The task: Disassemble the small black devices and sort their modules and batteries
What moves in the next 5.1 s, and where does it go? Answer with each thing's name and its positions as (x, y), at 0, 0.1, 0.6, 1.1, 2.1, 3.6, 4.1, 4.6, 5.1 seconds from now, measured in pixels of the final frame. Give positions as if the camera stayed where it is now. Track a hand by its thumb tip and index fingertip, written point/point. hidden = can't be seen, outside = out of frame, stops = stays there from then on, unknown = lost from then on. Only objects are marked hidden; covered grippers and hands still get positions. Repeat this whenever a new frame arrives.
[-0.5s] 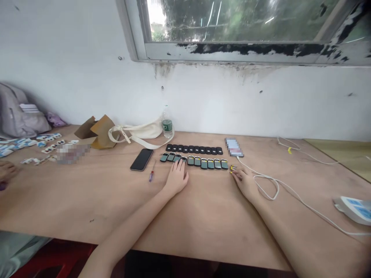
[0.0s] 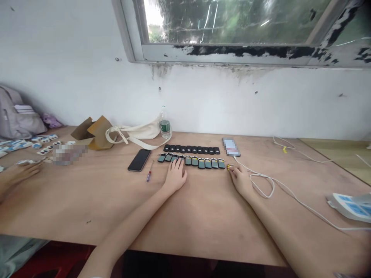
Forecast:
small black module with gray-green screen: (188, 161) (188, 161) (188, 160) (202, 178) (200, 176) (187, 160) stops
small black module with gray-green screen: (195, 161) (195, 161) (195, 161) (195, 161) (195, 161) (202, 183) (201, 181) (203, 181) (198, 175)
left hand: (185, 171)/(184, 161) (184, 171)/(183, 160) (190, 172)/(192, 162) (197, 184)/(201, 184) (198, 186)/(200, 185) (202, 190)/(202, 188) (201, 186)/(199, 186) (199, 185)/(201, 184) (197, 181)/(198, 178)
right hand: (231, 170)/(227, 169) (231, 170)/(227, 169) (227, 172)/(223, 169) (213, 177)/(207, 177) (206, 174)/(206, 172) (215, 180)/(211, 181) (207, 175)/(204, 178) (209, 174)/(206, 179) (213, 177)/(212, 175)

